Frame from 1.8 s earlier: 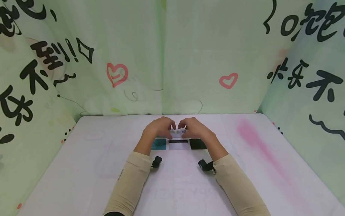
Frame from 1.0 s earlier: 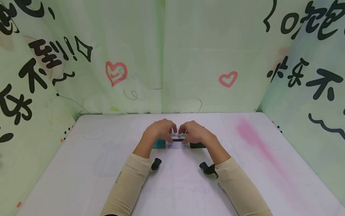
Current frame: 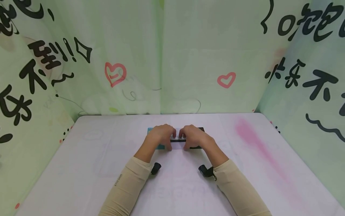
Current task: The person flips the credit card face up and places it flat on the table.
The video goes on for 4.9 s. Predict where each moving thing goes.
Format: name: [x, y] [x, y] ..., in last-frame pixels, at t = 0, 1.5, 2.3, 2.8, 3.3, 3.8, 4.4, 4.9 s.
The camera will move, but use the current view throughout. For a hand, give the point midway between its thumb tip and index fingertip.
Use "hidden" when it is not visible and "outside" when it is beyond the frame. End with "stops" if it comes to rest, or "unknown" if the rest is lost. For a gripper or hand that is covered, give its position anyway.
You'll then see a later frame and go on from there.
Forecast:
white card with magnetic stripe: [177, 144] [178, 144] [178, 143] [178, 140] [178, 139] [180, 139] [184, 139] [185, 139]
right hand: [187, 142] [187, 143] [187, 142] [189, 140] [189, 138] [191, 136] [193, 136] [194, 135]

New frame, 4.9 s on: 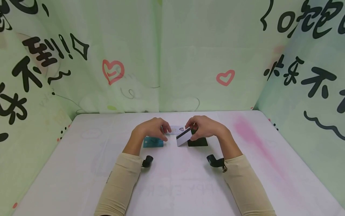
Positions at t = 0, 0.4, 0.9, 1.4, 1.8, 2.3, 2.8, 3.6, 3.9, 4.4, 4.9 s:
white card with magnetic stripe: [184, 137] [185, 136] [185, 135] [185, 135] [184, 135] [184, 135] [182, 135] [180, 134] [179, 135] [178, 135] [176, 135]
right hand: [193, 133] [192, 131] [191, 130] [189, 130] [189, 131] [187, 133] [185, 134] [184, 136] stops

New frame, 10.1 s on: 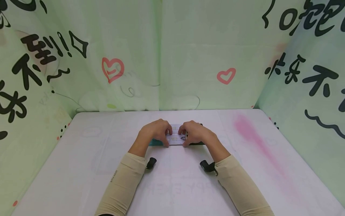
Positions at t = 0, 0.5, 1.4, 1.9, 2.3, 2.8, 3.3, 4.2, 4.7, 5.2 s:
left hand: [175, 140] [174, 140] [175, 139] [176, 138] [176, 135] [177, 133] [180, 131] [187, 129] [191, 127] [193, 126]
right hand: [186, 140] [186, 140] [186, 138] [187, 136] [188, 135] [190, 132] [193, 130] [197, 128] [200, 128] [203, 127]

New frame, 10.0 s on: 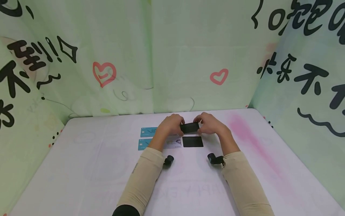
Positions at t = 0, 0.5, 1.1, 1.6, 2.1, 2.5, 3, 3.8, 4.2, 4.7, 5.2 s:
black card: [190, 127] [190, 126] [190, 124] [191, 124] [194, 123] [195, 123] [197, 123] [197, 123] [196, 123] stops
right hand: [200, 126] [200, 124] [198, 121] [198, 120] [200, 118] [200, 117] [201, 117] [201, 118] [198, 119] [198, 120] [196, 122]

